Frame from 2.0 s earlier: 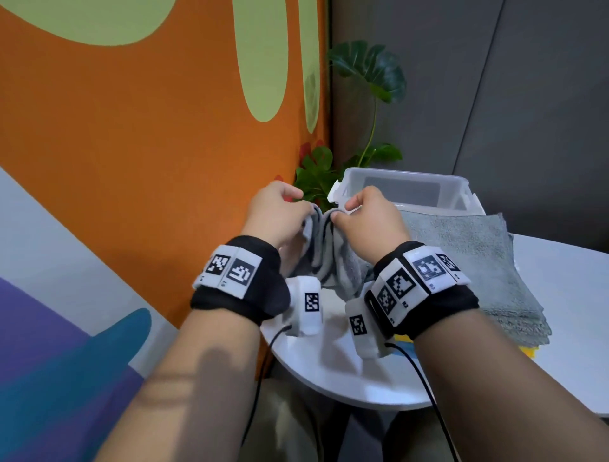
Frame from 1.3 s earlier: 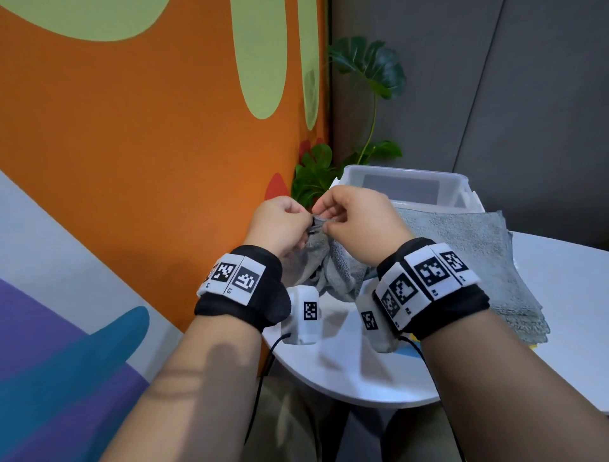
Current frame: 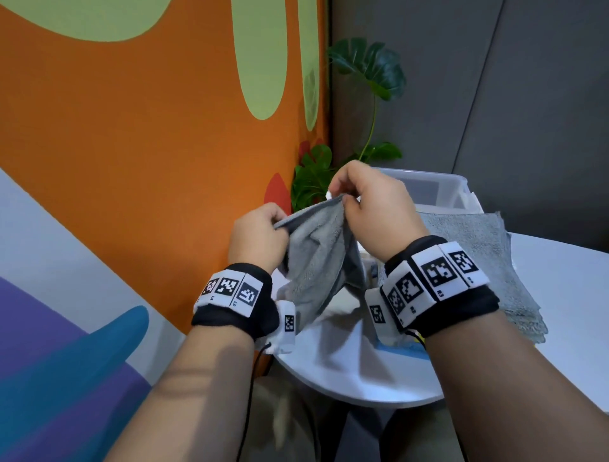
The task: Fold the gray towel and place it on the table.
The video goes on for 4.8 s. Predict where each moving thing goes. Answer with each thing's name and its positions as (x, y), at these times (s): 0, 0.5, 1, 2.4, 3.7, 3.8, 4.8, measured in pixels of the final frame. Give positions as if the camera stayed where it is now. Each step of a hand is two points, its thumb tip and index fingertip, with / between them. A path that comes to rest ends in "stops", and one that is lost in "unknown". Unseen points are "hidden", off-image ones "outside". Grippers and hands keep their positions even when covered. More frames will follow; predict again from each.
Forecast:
gray towel: (319, 255) (312, 237) (319, 270) (304, 242) (281, 194) (280, 192) (299, 179)
left hand: (276, 227)/(288, 229) (241, 177)/(244, 165) (311, 208)/(311, 179) (283, 146)/(296, 149) (179, 40)/(184, 34) (168, 37)/(172, 31) (149, 102)/(149, 99)
right hand: (354, 195)/(332, 191) (393, 165)/(368, 161) (328, 193)/(325, 175) (326, 223)/(323, 213) (339, 244)/(349, 249) (341, 250)/(353, 251) (422, 159)/(424, 181)

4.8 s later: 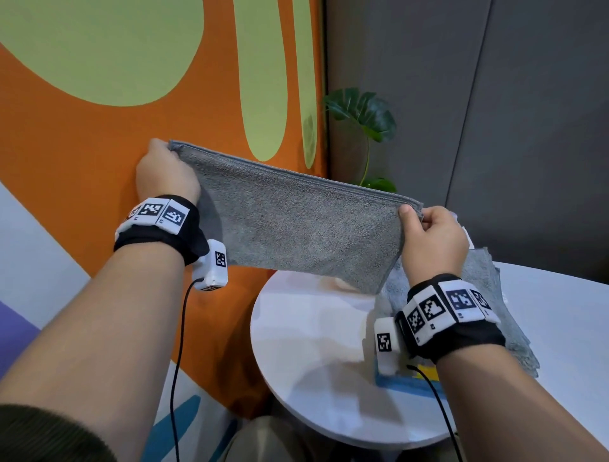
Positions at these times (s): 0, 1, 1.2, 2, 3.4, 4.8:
gray towel: (297, 219) (310, 281) (315, 286) (330, 288) (317, 262) (423, 267)
left hand: (165, 153)/(164, 150) (228, 206)/(232, 203) (272, 215)/(278, 216) (321, 236)/(322, 249) (261, 229)/(269, 225) (392, 283)/(373, 223)
right hand: (409, 202)/(411, 221) (376, 213)/(379, 239) (338, 236)/(344, 252) (336, 234)/(327, 236) (364, 234)/(354, 214) (491, 237)/(475, 220)

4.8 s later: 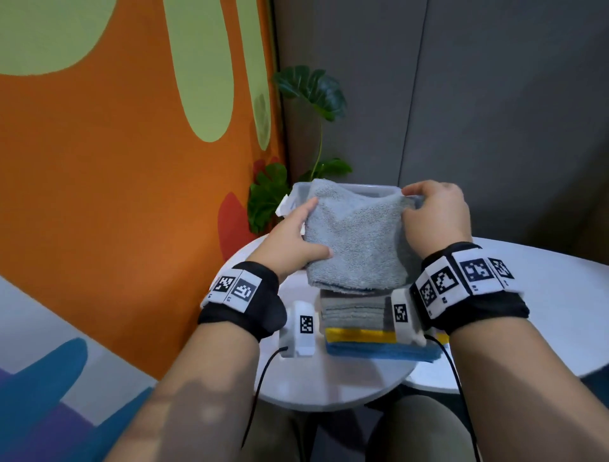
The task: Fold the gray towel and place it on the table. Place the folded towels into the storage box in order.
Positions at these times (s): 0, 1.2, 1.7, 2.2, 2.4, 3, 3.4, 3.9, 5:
gray towel: (360, 238) (314, 255) (239, 242) stops
stack of folded gray, yellow and blue towels: (364, 319) (310, 314) (255, 300) stops
clear plastic storage box: (371, 191) (371, 191) (371, 191) (371, 191) (315, 213) (345, 218) (369, 250) (374, 286) (378, 290)
left hand: (333, 255)/(315, 199) (280, 269)/(278, 238) (276, 261)/(269, 243) (275, 273)/(266, 256) (275, 274)/(267, 256) (275, 272)/(267, 256) (274, 270)/(262, 255) (273, 270)/(260, 255) (273, 269)/(259, 259)
right hand: (419, 206)/(406, 191) (338, 257)/(365, 242) (281, 258)/(284, 243) (327, 267)/(328, 270) (335, 275)/(333, 275) (360, 289)/(356, 294) (387, 304)/(386, 310) (377, 332)/(382, 340) (358, 284)/(351, 283)

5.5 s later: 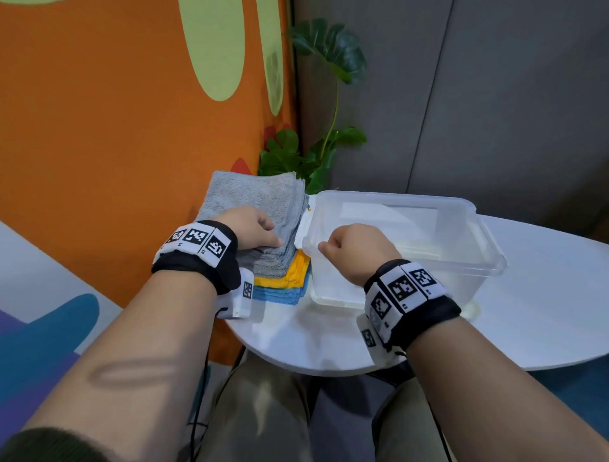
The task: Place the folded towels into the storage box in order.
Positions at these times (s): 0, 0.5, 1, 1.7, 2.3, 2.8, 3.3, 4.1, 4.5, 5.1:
gray towel: (252, 202) (255, 207) (253, 203) (303, 167) (320, 182) (317, 167) (331, 174) (333, 176) (340, 172) (336, 169)
left hand: (285, 240)/(274, 233) (205, 215)/(202, 222) (210, 193)/(208, 196) (289, 111)/(309, 110) (287, 131)/(279, 124) (290, 114)/(291, 104) (297, 125)/(295, 104) (296, 132)/(292, 102) (290, 116)/(292, 103) (281, 115)/(281, 101)
right hand: (325, 241)/(336, 257) (327, 243)/(338, 254) (326, 243)/(336, 254) (355, 179)/(383, 149) (380, 155)/(387, 152) (363, 168)/(374, 159) (397, 134)/(405, 141) (380, 149)/(394, 116) (393, 148)/(426, 122) (411, 136)/(411, 128)

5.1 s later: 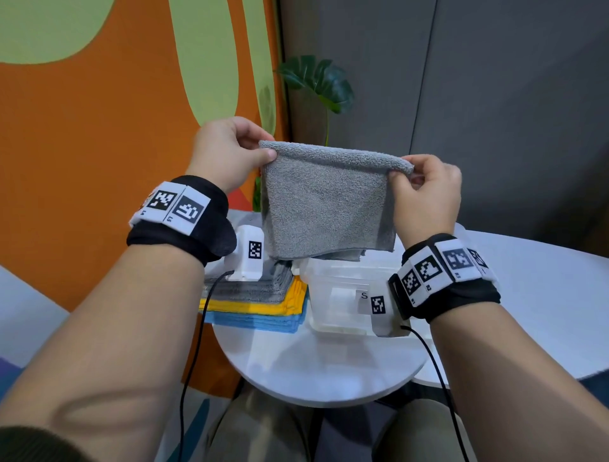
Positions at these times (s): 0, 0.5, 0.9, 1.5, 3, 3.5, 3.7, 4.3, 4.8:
gray towel: (328, 200) (318, 206) (330, 203) (346, 226) (334, 228) (320, 212) (316, 207) (308, 202) (304, 203)
left hand: (274, 153)/(274, 140) (303, 151)/(298, 140) (324, 153)/(324, 148) (342, 226)/(332, 217) (324, 182)/(324, 176) (305, 159)/(306, 150) (297, 153)/(304, 138) (302, 146)/(305, 134) (303, 144)/(315, 129)
right hand: (398, 168)/(397, 161) (355, 183)/(365, 172) (322, 209)/(343, 197) (338, 183)/(345, 192) (335, 180)/(336, 175) (337, 200)/(337, 194) (330, 212)/(333, 195) (327, 216)/(314, 167) (323, 216)/(316, 155)

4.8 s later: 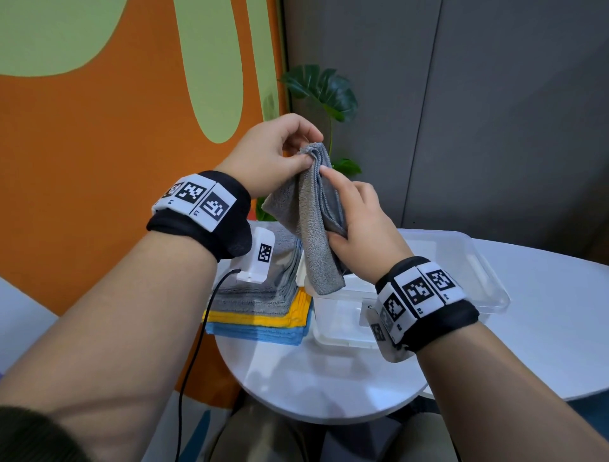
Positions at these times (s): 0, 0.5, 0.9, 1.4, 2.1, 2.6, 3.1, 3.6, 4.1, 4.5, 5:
gray towel: (309, 214) (313, 216) (301, 189) (291, 190) (321, 209) (326, 211) (310, 208) (310, 209) (308, 210) (307, 213) (311, 215)
left hand: (309, 156)/(321, 140) (312, 157)/(323, 153) (280, 128)/(292, 120) (266, 126)/(276, 118) (266, 147)/(277, 142) (268, 153)/(281, 145) (266, 135)/(281, 135) (268, 133)/(282, 136) (261, 136)/(277, 141) (254, 140)/(273, 144) (264, 146)/(276, 145)
right hand: (329, 227)/(322, 166) (333, 225)/(319, 200) (341, 221)/(352, 229) (345, 206)/(334, 209) (385, 172)/(388, 172) (389, 178)/(395, 175) (366, 200)/(379, 199) (358, 203)/(371, 201) (368, 194)/(374, 203) (365, 199)/(371, 198) (366, 194)/(369, 200)

